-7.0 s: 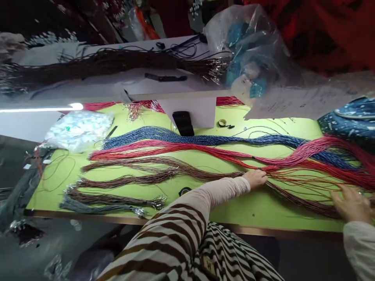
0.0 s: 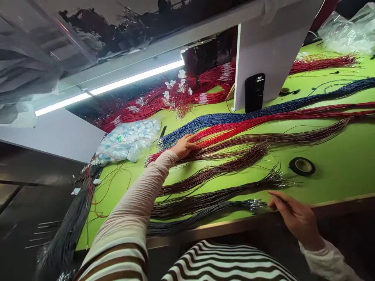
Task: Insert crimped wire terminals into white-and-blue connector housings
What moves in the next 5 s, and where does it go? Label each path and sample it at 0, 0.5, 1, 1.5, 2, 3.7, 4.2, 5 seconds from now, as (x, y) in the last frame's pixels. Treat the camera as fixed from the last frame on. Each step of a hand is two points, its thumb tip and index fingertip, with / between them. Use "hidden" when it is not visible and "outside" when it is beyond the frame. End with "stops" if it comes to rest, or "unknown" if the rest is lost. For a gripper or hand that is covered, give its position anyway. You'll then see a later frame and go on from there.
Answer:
left hand: (193, 146)/(200, 147) (187, 154)/(194, 154) (180, 173)/(192, 173) (178, 195)/(195, 197) (170, 205)/(182, 201) unknown
right hand: (276, 201)/(269, 194) (272, 200)/(267, 193) (272, 199)/(267, 192) (272, 199)/(267, 191) (267, 201)/(262, 190) unknown

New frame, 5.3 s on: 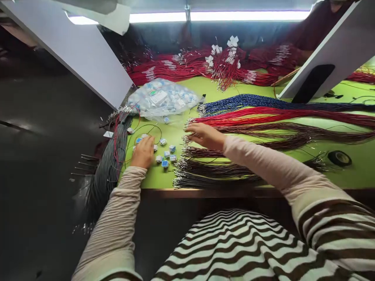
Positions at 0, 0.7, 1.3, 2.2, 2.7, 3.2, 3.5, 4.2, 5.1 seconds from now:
black wire bundle: (243, 169) (243, 169) (257, 169) (266, 159) stops
white-and-blue connector housing: hidden hidden hidden (165, 164) (195, 175) (198, 174) (199, 174) (204, 173) (208, 169)
single black crimped wire: hidden hidden hidden hidden (245, 164) (272, 168) (274, 163) (275, 161) (271, 159)
left hand: (154, 145)/(155, 138) (147, 107)/(149, 100) (177, 158)/(180, 153) (173, 163)/(171, 157) (195, 179)/(196, 168) (199, 177)/(194, 169) (198, 175)/(196, 168) (210, 177)/(203, 168) (212, 174)/(208, 163)
right hand: (188, 139)/(183, 135) (268, 180)/(259, 175) (228, 173)/(219, 169) (203, 170)/(204, 173) (199, 171)/(200, 173) (210, 173)/(205, 173) (212, 172)/(206, 173) (217, 171)/(215, 174) (216, 168)/(212, 170)

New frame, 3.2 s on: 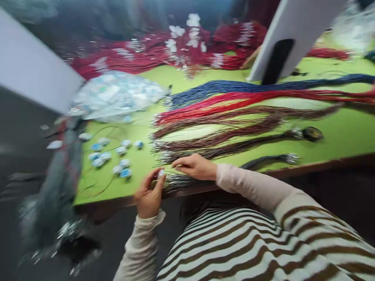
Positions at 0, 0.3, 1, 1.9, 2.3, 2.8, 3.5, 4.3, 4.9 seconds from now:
white-and-blue connector housing: (161, 173) (157, 175) (164, 173) (169, 167) (168, 165) (166, 166) (165, 168) (168, 168) (169, 168)
single black crimped wire: (234, 155) (232, 150) (232, 148) (230, 146) stops
left hand: (161, 177)/(157, 169) (154, 177)/(155, 169) (171, 175)/(163, 167) (174, 171)/(168, 161) (172, 172)/(167, 164) (170, 170)/(165, 162) (168, 170)/(166, 163) (169, 172)/(166, 163) (171, 173)/(167, 163)
right hand: (171, 170)/(167, 171) (171, 170)/(168, 172) (175, 168)/(177, 170) (175, 165)/(174, 167) (175, 166)/(174, 168) (176, 166)/(175, 168) (178, 168)/(175, 170) (179, 168)/(174, 168) (175, 170)/(174, 170)

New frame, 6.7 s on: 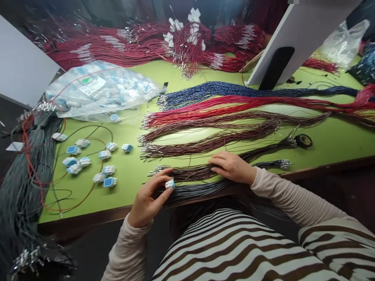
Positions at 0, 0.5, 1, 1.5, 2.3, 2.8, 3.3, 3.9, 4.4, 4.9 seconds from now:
long brown wire bundle: (305, 122) (305, 122) (305, 122) (305, 122) (305, 122) (305, 122) (336, 105) (314, 100) (308, 113) (308, 113)
short brown wire bundle: (217, 142) (217, 142) (217, 142) (217, 142) (220, 132) (223, 130) (226, 127) (208, 134) stops
black wire bundle: (231, 163) (234, 162) (228, 162) (233, 162) (220, 165) stops
white-and-blue connector housing: (170, 184) (175, 183) (174, 184) (174, 185) (174, 168) (175, 169) (186, 161) hidden hidden hidden
left hand: (172, 189)/(173, 180) (174, 189)/(176, 180) (174, 192)/(175, 181) (175, 188)/(176, 181) (177, 172)/(175, 165) (177, 172)/(176, 166) (194, 162)/(201, 146) (251, 140)/(256, 135) (251, 135)/(257, 128) (249, 134)/(257, 130)
right hand: (212, 167)/(210, 163) (199, 157)/(193, 158) (183, 158)/(177, 152) (210, 159)/(204, 158) (223, 148)/(218, 132) (270, 129)/(265, 125) (281, 120)/(266, 114) (281, 104)/(274, 100) (283, 106)/(271, 101) (268, 137)/(262, 127)

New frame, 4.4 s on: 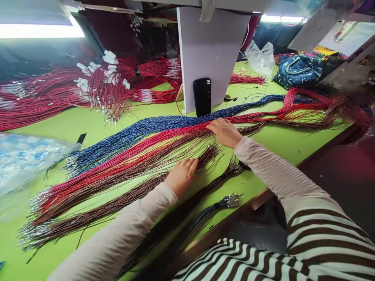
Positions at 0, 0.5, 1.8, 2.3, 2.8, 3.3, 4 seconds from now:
short brown wire bundle: (141, 191) (139, 194) (138, 197) (116, 209) (145, 186) (146, 183) (123, 211)
black tape roll: (244, 165) (244, 165) (244, 165) (244, 165) (244, 165) (274, 154) (217, 166)
left hand: (193, 172)/(199, 161) (189, 173)/(199, 164) (211, 159)/(206, 159) (210, 143)/(203, 151) (219, 155)/(207, 158) (214, 149)/(203, 153) (210, 159)/(202, 165)
right hand: (216, 133)/(206, 129) (212, 169)/(204, 158) (217, 160)/(216, 160) (222, 154)/(218, 155) (244, 148)/(239, 148) (269, 160)/(268, 158) (217, 175)/(215, 170)

